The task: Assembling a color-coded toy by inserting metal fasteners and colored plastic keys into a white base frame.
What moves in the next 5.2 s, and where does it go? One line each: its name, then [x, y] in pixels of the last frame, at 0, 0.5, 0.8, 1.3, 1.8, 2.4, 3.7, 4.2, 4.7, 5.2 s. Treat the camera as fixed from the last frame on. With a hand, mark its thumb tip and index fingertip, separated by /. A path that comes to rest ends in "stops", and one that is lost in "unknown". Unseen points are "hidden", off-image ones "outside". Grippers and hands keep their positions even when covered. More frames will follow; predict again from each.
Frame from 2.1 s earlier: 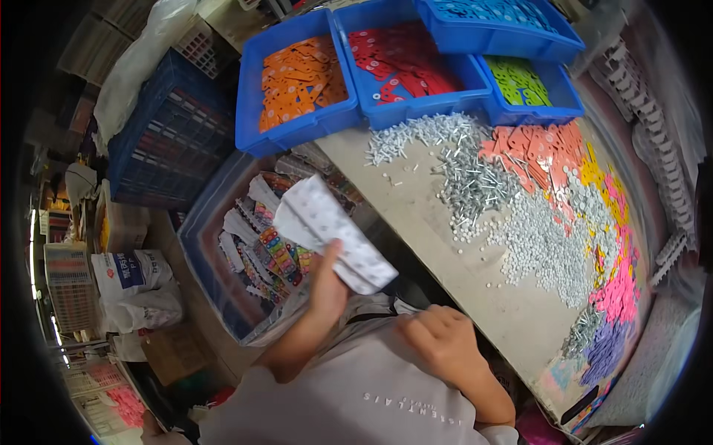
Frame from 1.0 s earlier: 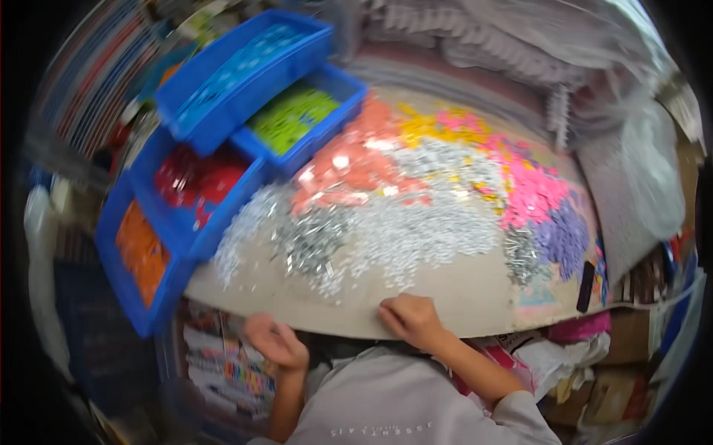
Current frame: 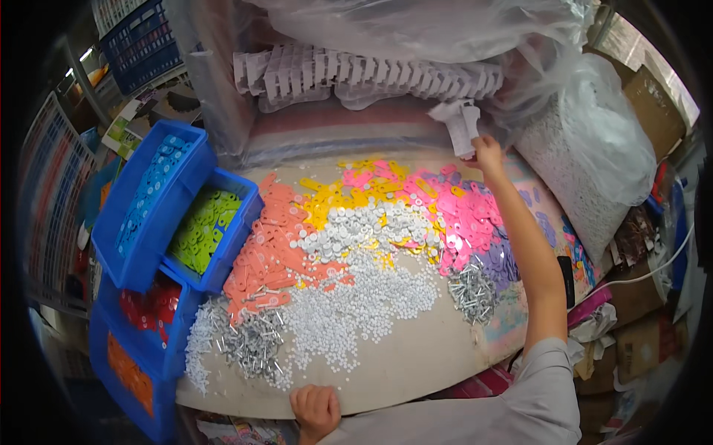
white base frame: [463, 128] [407, 287] [346, 378] [365, 360] [367, 354] [366, 351] [362, 349] [374, 351] stops
white base frame: [443, 111] [428, 149] stops
pink plastic bag: [479, 384] [479, 384] [479, 384] [479, 384] [479, 384] [479, 384] [479, 384] [497, 396] [484, 400] [484, 400]
left hand: [333, 396]/[332, 391] [334, 377]/[322, 360] [336, 366]/[322, 345] [347, 351]/[324, 331] [359, 386]/[346, 365] [360, 391]/[342, 368] [358, 387]/[342, 365] [353, 386]/[341, 359] [326, 384]/[306, 360] [323, 385]/[303, 367]
right hand: [471, 138]/[471, 140] [424, 318]/[413, 294] [374, 410]/[364, 397] [483, 269]/[487, 258] [445, 306]/[459, 281] [454, 306]/[472, 279] [442, 314]/[456, 289] [538, 394]/[544, 390] [529, 360]/[527, 355] [507, 356]/[503, 350]

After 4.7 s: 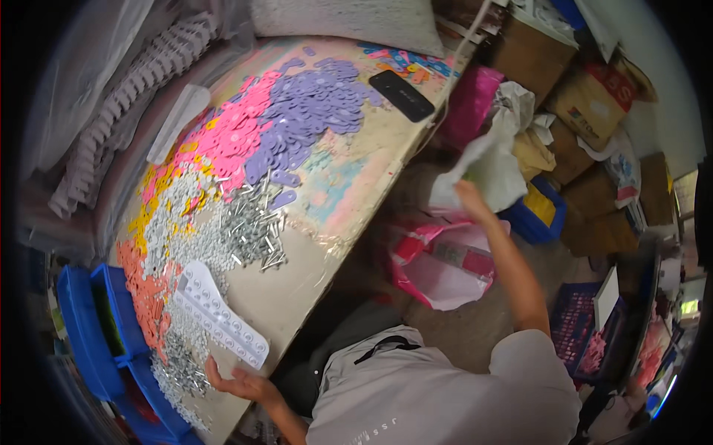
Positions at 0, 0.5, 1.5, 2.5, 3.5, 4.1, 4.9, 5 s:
white base frame: [217, 315] [217, 315] [212, 336] [212, 321] stops
green plastic basket: hidden hidden hidden [500, 194] [434, 141] [300, 163] [554, 150] [539, 171]
white woven sack: [485, 172] [470, 177] [459, 184] [437, 210] stops
left hand: [231, 370]/[208, 361] [233, 372]/[213, 368] [245, 380]/[230, 374] [232, 367]/[213, 357] [251, 363]/[227, 351] [257, 361]/[236, 349] [255, 362]/[237, 351] [247, 379]/[231, 366]
right hand: [452, 190]/[447, 187] [436, 201]/[428, 199] [471, 261]/[465, 257] [502, 209]/[502, 202] [499, 159]/[478, 150] [371, 177]/[383, 124] [560, 188]/[566, 186] [546, 199]/[552, 196]

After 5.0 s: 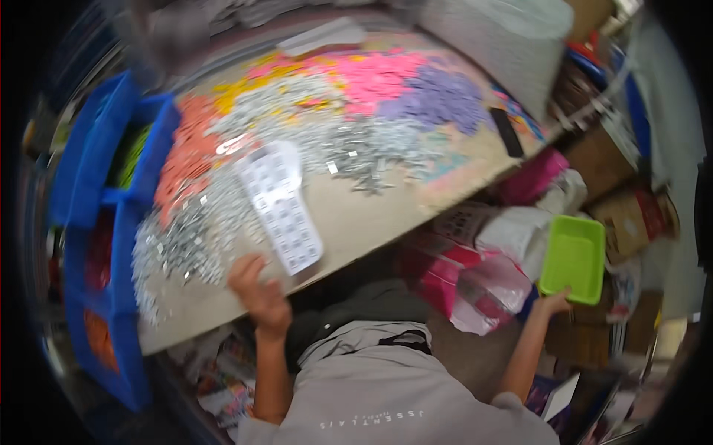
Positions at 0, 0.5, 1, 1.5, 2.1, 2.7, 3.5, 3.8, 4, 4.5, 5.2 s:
green plastic basket: [574, 259] [559, 264] hidden hidden hidden hidden hidden hidden hidden hidden hidden
metal pin: hidden hidden hidden hidden hidden hidden [223, 170] [255, 149] [261, 148] [262, 152] [263, 157]
metal pin: hidden hidden hidden hidden hidden hidden hidden [314, 155] [277, 160] [277, 165] [267, 168]
left hand: [274, 278]/[259, 258] [187, 318]/[177, 309] [166, 324]/[151, 327] [169, 308]/[145, 314] [163, 284]/[139, 286] [213, 238]/[207, 238] [222, 189]/[215, 183] [265, 154]/[254, 152] [268, 153]/[259, 149] [254, 161]/[254, 148] [211, 229]/[213, 223]
right hand: [569, 283]/[573, 284] [563, 282]/[571, 289] [512, 193]/[524, 179] [380, 196]/[371, 185] [370, 197]/[363, 190] [366, 177]/[364, 170] [358, 169]/[359, 165] [335, 158]/[334, 152] [300, 163]/[294, 154] [287, 169]/[287, 154] [372, 155]/[370, 150]

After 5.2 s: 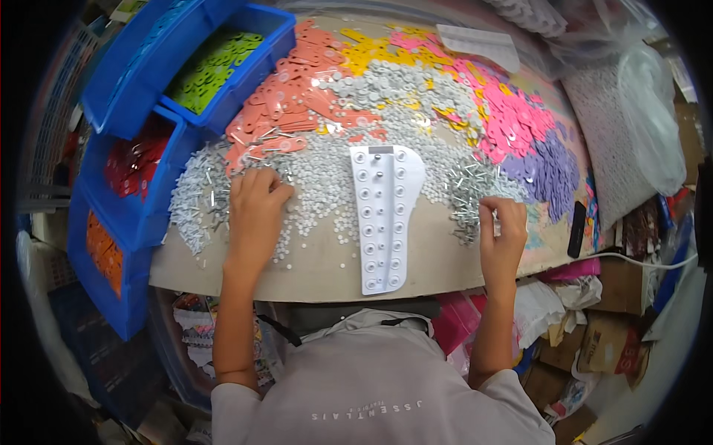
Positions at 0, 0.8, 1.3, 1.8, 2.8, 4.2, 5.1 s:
metal pin: hidden [425, 187] [383, 190] stops
metal pin: hidden hidden [359, 213] [389, 205] [382, 211] stops
metal pin: hidden hidden hidden hidden hidden [489, 226] [396, 264]
left hand: [282, 200]/[287, 195] [301, 176]/[301, 164] [354, 215]/[349, 208] [386, 209]/[382, 207] [274, 197]/[268, 190] [387, 242]/[386, 232] [271, 249]/[266, 249]
right hand: [479, 211]/[481, 206] [434, 198]/[435, 189] [389, 192]/[393, 187] [467, 233]/[470, 229] [401, 227]/[401, 215] [488, 228]/[487, 224] [398, 265]/[404, 253]

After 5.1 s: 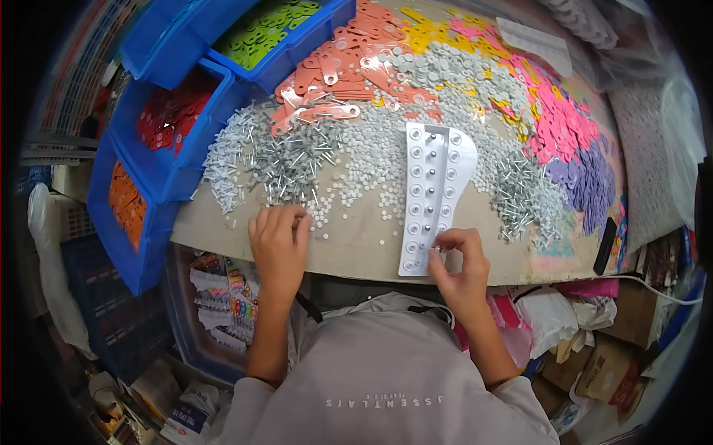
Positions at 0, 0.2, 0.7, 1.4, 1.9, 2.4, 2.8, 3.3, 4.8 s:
metal pin: [436, 248] [430, 247] [420, 247] stops
metal pin: hidden hidden [366, 239] [421, 259] [416, 265] stops
left hand: [306, 218]/[301, 217] [307, 218]/[302, 217] [358, 243]/[356, 237] [413, 278]/[417, 265] [393, 428]/[407, 411] [439, 276]/[460, 271] [459, 82]/[458, 77] [441, 112]/[440, 106] [415, 94]/[412, 89]
right hand: [435, 251]/[443, 239] [431, 250]/[439, 240] [443, 245]/[441, 233] [436, 245]/[436, 233] [471, 229]/[474, 216] [509, 135]/[507, 126] [489, 109]/[490, 104] [479, 132]/[480, 127] [477, 123]/[478, 119]

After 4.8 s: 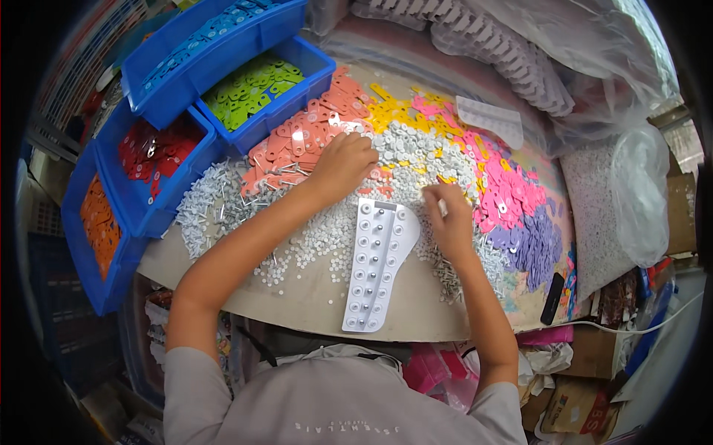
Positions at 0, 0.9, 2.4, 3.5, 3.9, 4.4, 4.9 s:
left hand: [373, 168]/[371, 164] [373, 212]/[370, 209] [361, 155]/[352, 154] [366, 246]/[363, 240] [367, 169]/[366, 164] [358, 157]/[366, 151] [372, 200]/[375, 189]
right hand: [425, 198]/[426, 194] [408, 233]/[409, 226] [460, 217]/[462, 214] [400, 249]/[404, 242] [400, 250]/[403, 246] [465, 219]/[466, 215] [482, 205]/[487, 203]

